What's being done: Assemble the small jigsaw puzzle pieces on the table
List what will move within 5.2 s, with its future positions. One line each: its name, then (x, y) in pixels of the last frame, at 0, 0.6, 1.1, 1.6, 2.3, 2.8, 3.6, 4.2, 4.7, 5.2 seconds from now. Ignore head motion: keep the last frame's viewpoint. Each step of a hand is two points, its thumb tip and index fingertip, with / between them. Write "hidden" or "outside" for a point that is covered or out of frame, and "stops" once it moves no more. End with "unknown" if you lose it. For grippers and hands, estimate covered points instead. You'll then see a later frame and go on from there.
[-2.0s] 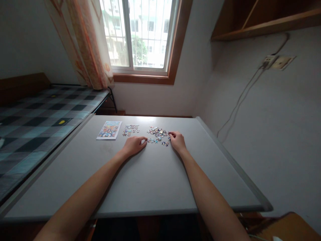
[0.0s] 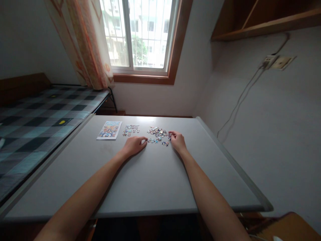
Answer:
small jigsaw puzzle piece: (170, 135) (165, 133) (155, 137) (152, 140) stops
right hand: (172, 135)/(168, 133) (164, 133)/(166, 134) (155, 138)/(156, 137) (154, 139)/(155, 139) (154, 140)/(153, 139) (155, 140)/(154, 140) stops

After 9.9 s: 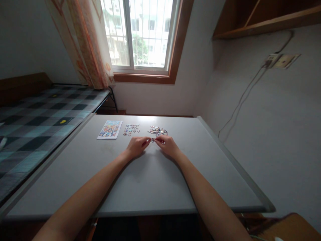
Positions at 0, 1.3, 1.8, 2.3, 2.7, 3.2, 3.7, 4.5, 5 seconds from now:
small jigsaw puzzle piece: (152, 139) (153, 139) (153, 140) (153, 139) (153, 140) (154, 139) (153, 140) (136, 134) (135, 135)
left hand: (149, 141)/(151, 141) (150, 142)/(151, 141) (150, 142)/(151, 141) (150, 142)/(151, 141) (150, 142)/(151, 141) (150, 142)/(151, 142) (149, 142)/(151, 142) (134, 135)/(133, 135) (132, 135)/(133, 133)

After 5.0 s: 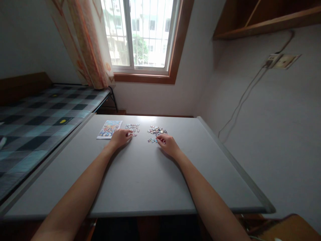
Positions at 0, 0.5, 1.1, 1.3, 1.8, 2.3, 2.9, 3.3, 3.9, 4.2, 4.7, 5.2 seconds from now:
left hand: (132, 135)/(132, 133) (134, 136)/(135, 135) (133, 135)/(134, 134) (133, 135)/(134, 134) (136, 135)/(137, 134) (148, 143)/(149, 142) (148, 143)/(142, 147) stops
right hand: (158, 140)/(156, 141) (157, 140)/(155, 141) (157, 140)/(155, 141) (157, 140)/(155, 141) (161, 136)/(158, 135) (167, 135)/(166, 134) (159, 140)/(159, 135) (159, 139)/(159, 135) (161, 138)/(160, 135) (160, 139)/(159, 135) (161, 139)/(160, 137) (167, 137)/(165, 135)

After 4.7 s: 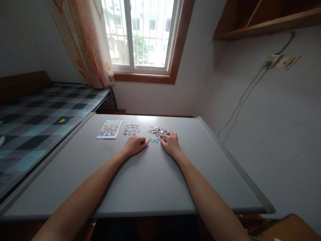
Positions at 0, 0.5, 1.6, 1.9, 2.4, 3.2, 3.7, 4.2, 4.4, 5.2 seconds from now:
small jigsaw puzzle piece: hidden hidden hidden hidden (168, 137) (167, 134) (156, 138) (154, 140) stops
left hand: (148, 143)/(142, 147) (148, 143)/(142, 147) (148, 143)/(142, 147) (148, 143)/(142, 147) (148, 143)/(142, 147) (148, 143)/(142, 147) (150, 143)/(151, 139) stops
right hand: (161, 139)/(160, 137) (167, 137)/(166, 135) (168, 138)/(166, 137) (167, 138)/(165, 136) (168, 139)/(169, 138) (167, 134)/(168, 134) (157, 139)/(156, 139) (155, 141)/(154, 141) (155, 141)/(154, 141) (155, 144)/(153, 142)

